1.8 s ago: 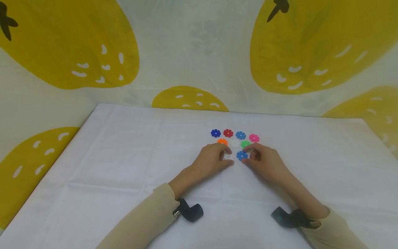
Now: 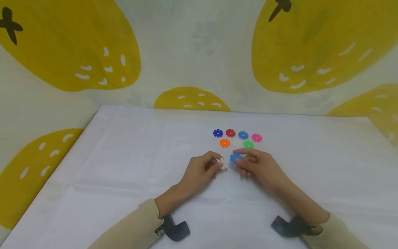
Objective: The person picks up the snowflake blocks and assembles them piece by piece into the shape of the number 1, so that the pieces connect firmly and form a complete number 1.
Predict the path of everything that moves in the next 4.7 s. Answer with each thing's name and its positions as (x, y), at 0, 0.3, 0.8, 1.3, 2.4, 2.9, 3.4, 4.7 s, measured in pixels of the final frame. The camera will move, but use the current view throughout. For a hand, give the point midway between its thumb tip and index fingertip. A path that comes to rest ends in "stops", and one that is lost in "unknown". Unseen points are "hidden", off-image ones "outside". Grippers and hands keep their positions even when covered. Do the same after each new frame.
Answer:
light blue snowflake block: (236, 158) (235, 159) (234, 161) (234, 165) (232, 170) (230, 167) (230, 165) (227, 166)
left hand: (226, 164) (227, 164) (228, 166) (230, 167) (229, 173) (228, 167) (227, 164) (230, 170)
right hand: (239, 158) (238, 159) (237, 162) (237, 166) (235, 173) (235, 168) (237, 162) (235, 163)

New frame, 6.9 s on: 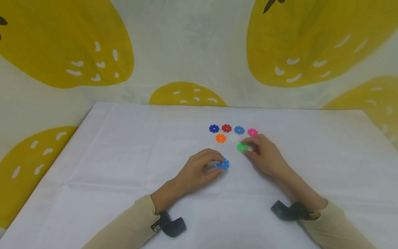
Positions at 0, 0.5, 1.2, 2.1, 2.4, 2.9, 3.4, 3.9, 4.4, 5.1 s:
light blue snowflake block: (223, 165) (223, 164) (221, 160) (219, 157) (219, 157) (219, 159) (218, 161) (219, 162) (219, 164) (219, 167)
green snowflake block: (242, 147) (241, 149) (241, 148) (233, 151) (231, 154) (230, 155) (229, 158) (228, 159) (228, 161) (228, 163)
left hand: (228, 169) (228, 169) (226, 163) (224, 160) (224, 159) (224, 161) (224, 164) (223, 164) (223, 166) (224, 168)
right hand: (247, 150) (247, 150) (247, 148) (239, 152) (237, 154) (235, 155) (234, 159) (233, 160) (232, 162) (232, 164)

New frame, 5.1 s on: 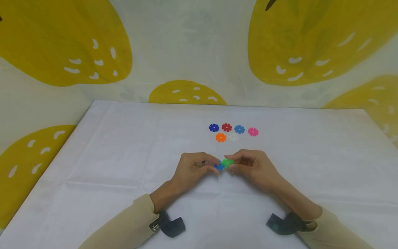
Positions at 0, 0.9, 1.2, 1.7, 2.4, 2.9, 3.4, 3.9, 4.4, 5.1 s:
light blue snowflake block: (219, 167) (220, 169) (220, 169) (219, 166) (217, 160) (213, 163) stops
green snowflake block: (228, 163) (228, 166) (228, 167) (226, 163) (226, 159) (223, 161) stops
right hand: (232, 164) (232, 168) (231, 168) (230, 166) (233, 161) (230, 160) (229, 161) (245, 146) (258, 128) (259, 130)

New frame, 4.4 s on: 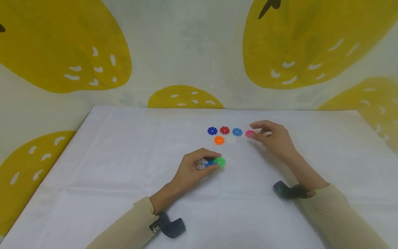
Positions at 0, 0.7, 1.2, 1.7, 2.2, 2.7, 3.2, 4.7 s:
pink snowflake block: (250, 133) (251, 134) (253, 134) (250, 138) (241, 149) (235, 157) (232, 162) (231, 168)
right hand: (255, 131) (256, 132) (256, 133) (257, 136) (246, 146) (240, 155) (237, 160) (234, 167)

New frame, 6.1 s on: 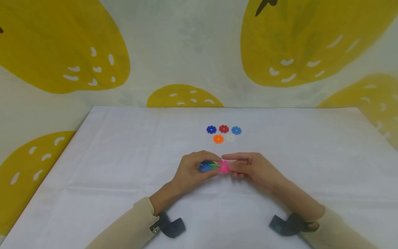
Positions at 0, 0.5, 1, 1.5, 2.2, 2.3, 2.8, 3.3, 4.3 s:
right hand: (231, 161) (229, 161) (236, 155) (244, 138) (236, 137) (236, 137) (235, 137) (235, 137) (241, 143)

